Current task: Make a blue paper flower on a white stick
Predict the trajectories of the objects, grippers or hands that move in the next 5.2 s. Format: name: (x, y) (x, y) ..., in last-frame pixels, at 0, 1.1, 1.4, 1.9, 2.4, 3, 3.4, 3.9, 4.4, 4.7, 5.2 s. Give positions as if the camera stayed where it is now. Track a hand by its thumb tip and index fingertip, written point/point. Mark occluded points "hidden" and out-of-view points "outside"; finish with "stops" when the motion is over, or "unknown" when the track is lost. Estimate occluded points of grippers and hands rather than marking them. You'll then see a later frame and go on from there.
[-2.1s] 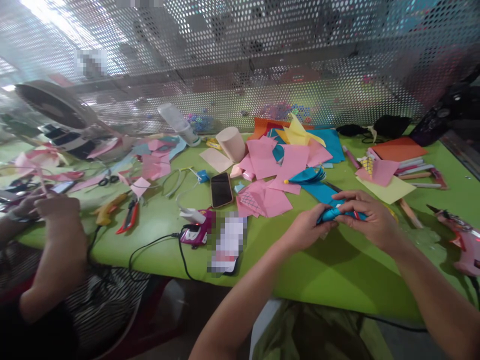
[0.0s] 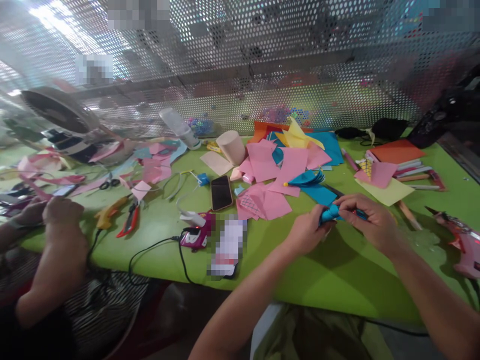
left hand: (333, 223)/(328, 214) (331, 226)/(328, 216) (330, 225)/(328, 215) (332, 223)/(328, 214) (331, 226)/(331, 213) (333, 223)/(331, 216) (327, 213)/(335, 213) (335, 219)/(338, 219) (338, 227)/(336, 222) (332, 225)/(332, 222) (330, 227)/(329, 226)
right hand: (339, 211)/(340, 215) (332, 219)/(325, 215) (332, 218)/(328, 215) (333, 216)/(328, 214) (332, 217)/(329, 217) (333, 216)/(329, 214) (334, 215)/(330, 214) (336, 215)/(333, 216) (335, 218)/(335, 220) (334, 217)/(335, 219) (331, 217)/(331, 216)

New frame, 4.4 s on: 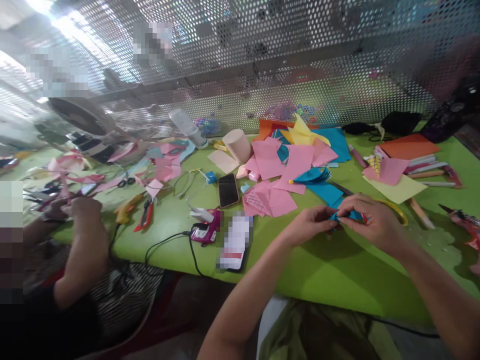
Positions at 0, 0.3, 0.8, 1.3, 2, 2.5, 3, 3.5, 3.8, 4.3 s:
left hand: (344, 224)/(342, 219) (338, 222)/(337, 220) (336, 224)/(335, 224) (339, 215)/(330, 218) (340, 227)/(334, 224) (341, 228)/(335, 226) (339, 226)/(335, 224) (335, 219)/(329, 217) (331, 217)/(326, 216) (336, 220)/(330, 218)
right hand: (340, 216)/(341, 217) (340, 214)/(341, 216) (337, 215)/(337, 213) (345, 212)/(343, 207) (342, 217)/(341, 219) (344, 216)/(348, 220) (341, 217)/(340, 219) (344, 213)/(342, 208) (338, 213)/(334, 210) (340, 213)/(343, 216)

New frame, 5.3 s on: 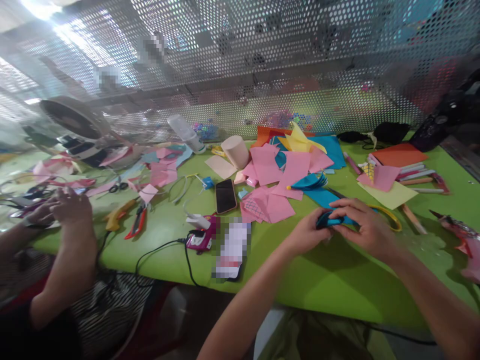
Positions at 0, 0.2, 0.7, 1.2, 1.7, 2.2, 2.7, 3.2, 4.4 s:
curled blue paper petal: (330, 220) (330, 219) (323, 211) (325, 218) stops
partly made blue paper flower: (310, 182) (310, 182) (311, 182) (318, 188) (321, 197) (324, 205) (328, 208) (324, 207) (332, 193)
left hand: (334, 231)/(335, 215) (326, 217)/(332, 213) (323, 210)/(321, 203) (308, 181)/(311, 183) (315, 202)/(316, 204) (320, 201)/(319, 214) (323, 212)/(319, 218) (319, 211)/(318, 210) (327, 201)/(328, 191)
right hand: (336, 222)/(332, 219) (336, 224)/(331, 217) (324, 187)/(325, 177) (333, 194)/(336, 189) (346, 189)/(338, 182) (332, 207)/(328, 203) (337, 206)/(327, 202) (328, 211)/(325, 206) (338, 197)/(337, 185)

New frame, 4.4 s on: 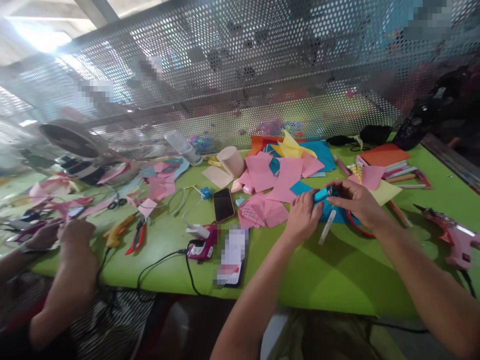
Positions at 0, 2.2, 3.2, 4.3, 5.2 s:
left hand: (319, 202)/(320, 193) (319, 206)/(318, 197) (324, 201)/(323, 203) (327, 205)/(315, 201) (328, 207)/(322, 205)

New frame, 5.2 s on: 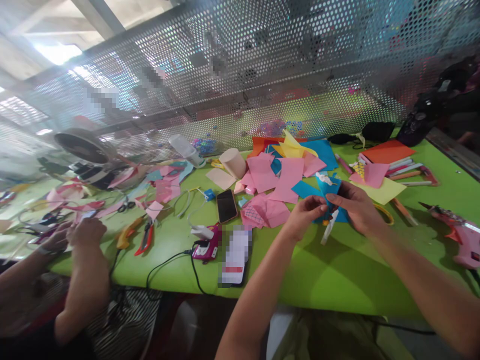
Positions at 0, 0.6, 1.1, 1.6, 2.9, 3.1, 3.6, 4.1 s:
partly made blue paper flower: (328, 189) (339, 185) (323, 187) (336, 181) stops
left hand: (329, 206)/(324, 204) (309, 201)/(308, 198) (304, 205)/(305, 204) (313, 200)/(310, 202) (320, 198)/(319, 207) (319, 197)/(318, 207) (320, 198)/(317, 208) (316, 200)/(314, 203)
right hand: (326, 195)/(329, 193) (333, 188)/(337, 185) (331, 187)/(335, 180) (318, 204)/(320, 200) (324, 202)/(317, 202) (323, 202)/(317, 200) (321, 201)/(323, 201) (320, 201)/(322, 199)

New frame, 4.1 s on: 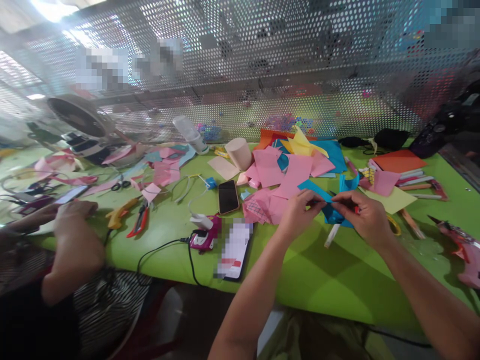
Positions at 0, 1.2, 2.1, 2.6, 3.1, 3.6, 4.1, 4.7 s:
curled blue paper petal: (329, 209) (336, 204) (333, 202) (328, 203) (323, 198) (326, 200) (327, 203) (323, 199)
left hand: (326, 202)/(324, 205) (328, 206)/(328, 208) (324, 205)/(324, 206) (325, 198)/(315, 204) (324, 202)/(320, 203) (333, 205)/(325, 202) (340, 205)/(327, 205) (331, 202)/(326, 206)
right hand: (332, 203)/(332, 201) (336, 201)/(339, 203) (336, 205)/(335, 197) (339, 203)/(336, 185) (333, 206)/(333, 204) (336, 200)/(338, 200) (338, 199)/(340, 199) (333, 204)/(333, 203)

